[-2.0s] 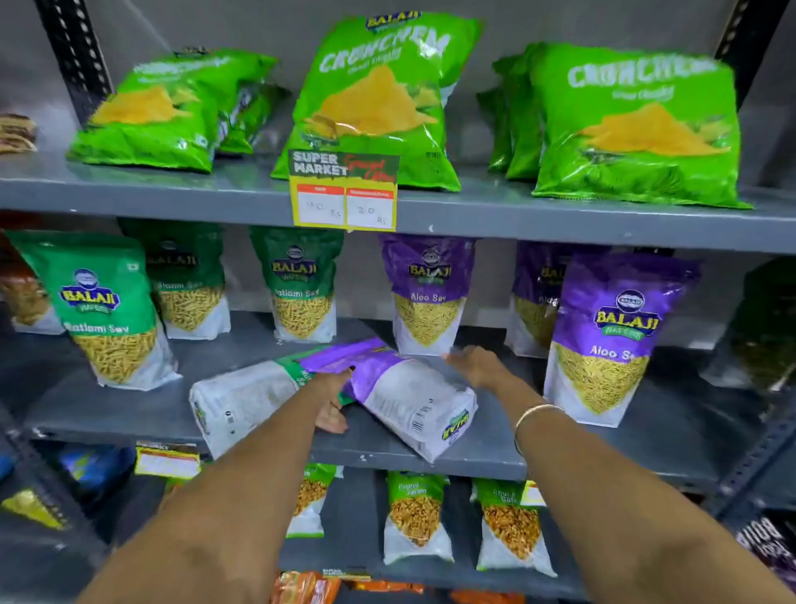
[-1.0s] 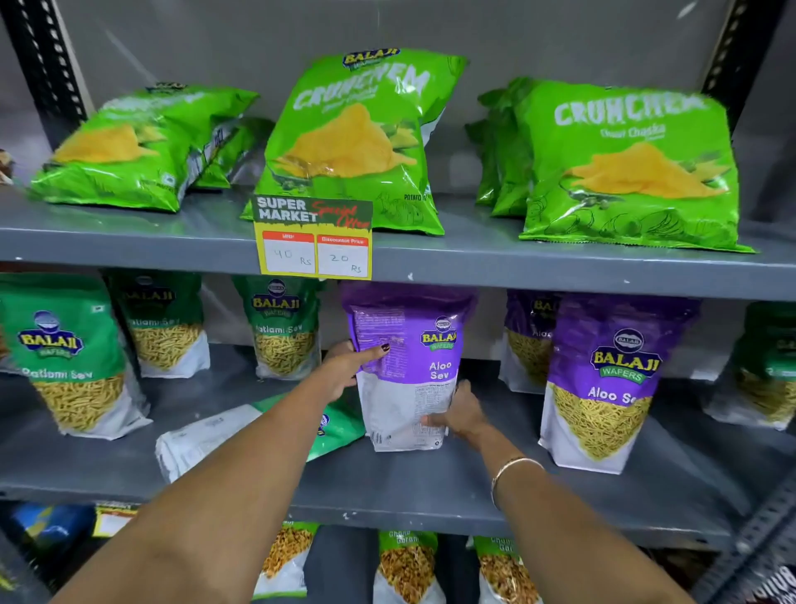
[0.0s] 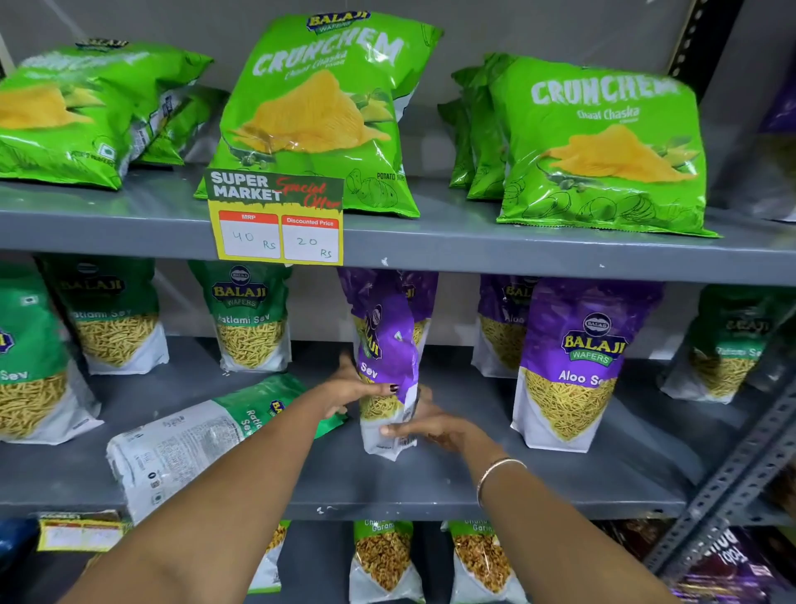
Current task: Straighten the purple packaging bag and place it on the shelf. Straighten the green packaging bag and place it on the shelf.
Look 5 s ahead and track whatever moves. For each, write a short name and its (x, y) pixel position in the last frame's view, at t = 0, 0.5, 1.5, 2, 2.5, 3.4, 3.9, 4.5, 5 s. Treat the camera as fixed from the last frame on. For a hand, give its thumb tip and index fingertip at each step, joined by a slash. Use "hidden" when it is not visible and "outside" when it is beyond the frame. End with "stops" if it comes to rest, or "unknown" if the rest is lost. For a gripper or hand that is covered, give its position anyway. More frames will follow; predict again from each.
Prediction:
purple Balaji Aloo Sev bag: (388, 367) (401, 357) stops
green Balaji Ratlami Sev bag: (211, 442) (211, 442) (211, 450) (192, 420) (183, 347) (198, 365) (205, 356) (233, 349) (230, 345)
left hand: (393, 390)/(351, 355) (374, 392)/(349, 362) (177, 421)/(157, 434) (137, 445)/(138, 433) (171, 411)/(172, 385) (157, 422)/(176, 411) (194, 413)/(189, 387) (217, 403)/(202, 382) (131, 427)/(121, 436)
right hand: (371, 437)/(401, 395) (427, 405)/(425, 382) (304, 423)/(300, 435) (284, 368)/(277, 372) (232, 296)/(234, 287) (207, 422)/(227, 386) (205, 421)/(239, 383) (233, 397)/(255, 368) (241, 431)/(256, 434)

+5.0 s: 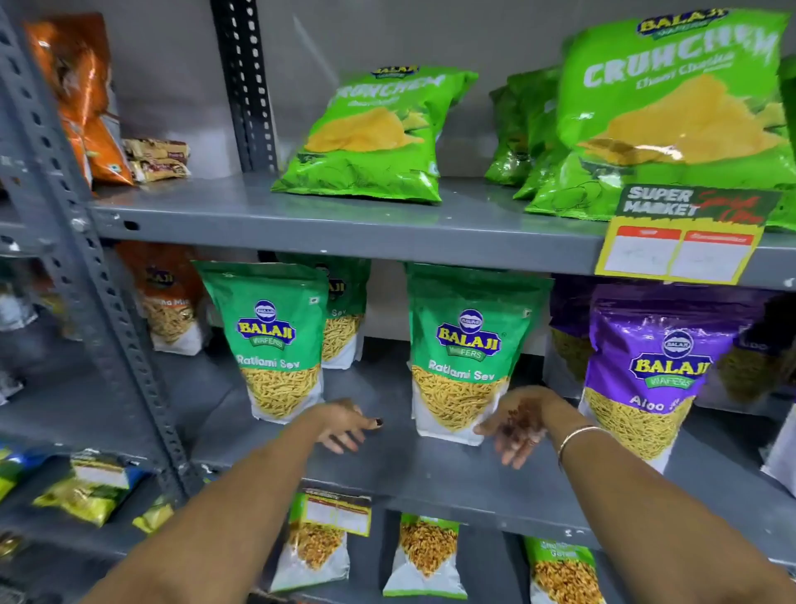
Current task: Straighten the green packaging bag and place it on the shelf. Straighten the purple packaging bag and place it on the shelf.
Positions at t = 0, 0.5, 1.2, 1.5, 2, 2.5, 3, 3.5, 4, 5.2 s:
green Balaji Ratlami Sev bag: (466, 352) (466, 352) (466, 352) (466, 352) (466, 352) (466, 352) (466, 354) (463, 386) (461, 393) (433, 404)
green Balaji Ratlami Sev bag: (271, 340) (278, 341) (273, 371) (272, 377) (279, 374) (260, 380) stops
left hand: (379, 421)/(368, 429) (268, 408)/(268, 388) (248, 440)/(244, 409) (244, 449)/(241, 418) (243, 451)/(245, 414) (381, 445)/(377, 438) (437, 421)/(417, 398) (430, 453)/(406, 439) (426, 463)/(401, 440) (630, 450)/(612, 422)
right hand: (479, 438)/(488, 443) (287, 399)/(320, 380) (267, 440)/(310, 402) (264, 447)/(306, 406) (266, 445)/(316, 405) (452, 452)/(481, 435) (459, 421)/(479, 394) (459, 458)/(490, 414) (458, 472)/(485, 423) (661, 455)/(652, 419)

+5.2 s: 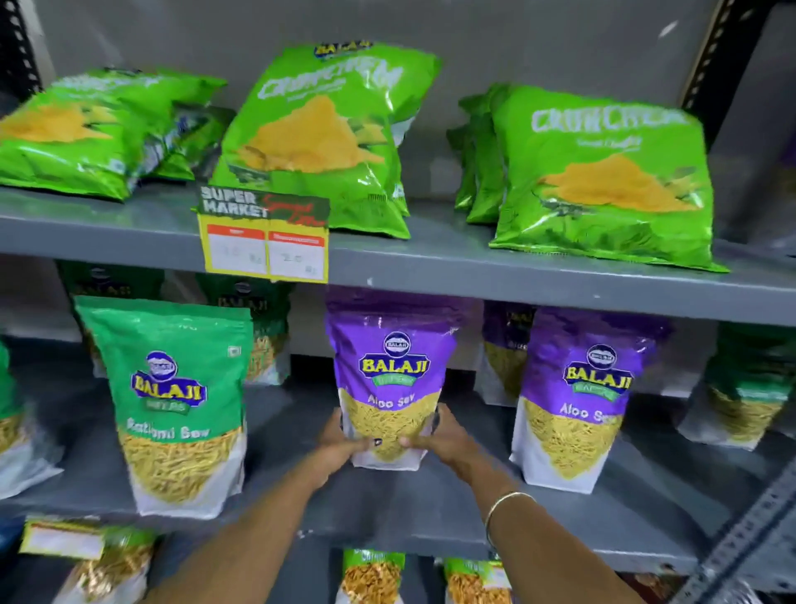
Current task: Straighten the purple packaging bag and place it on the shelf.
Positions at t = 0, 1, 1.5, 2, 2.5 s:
purple Balaji Aloo Sev bag: (392, 380) (399, 423) (393, 421) stops
purple Balaji Aloo Sev bag: (581, 396) (581, 396) (581, 396) (569, 393) (583, 422)
left hand: (376, 447)/(363, 421) (379, 496)/(351, 461) (428, 549)/(407, 568) (571, 465)/(519, 435) (563, 503)/(534, 484)
right hand: (402, 450)/(421, 416) (405, 501)/(431, 454) (517, 498)/(555, 474) (596, 472)/(603, 449) (611, 503)/(608, 464)

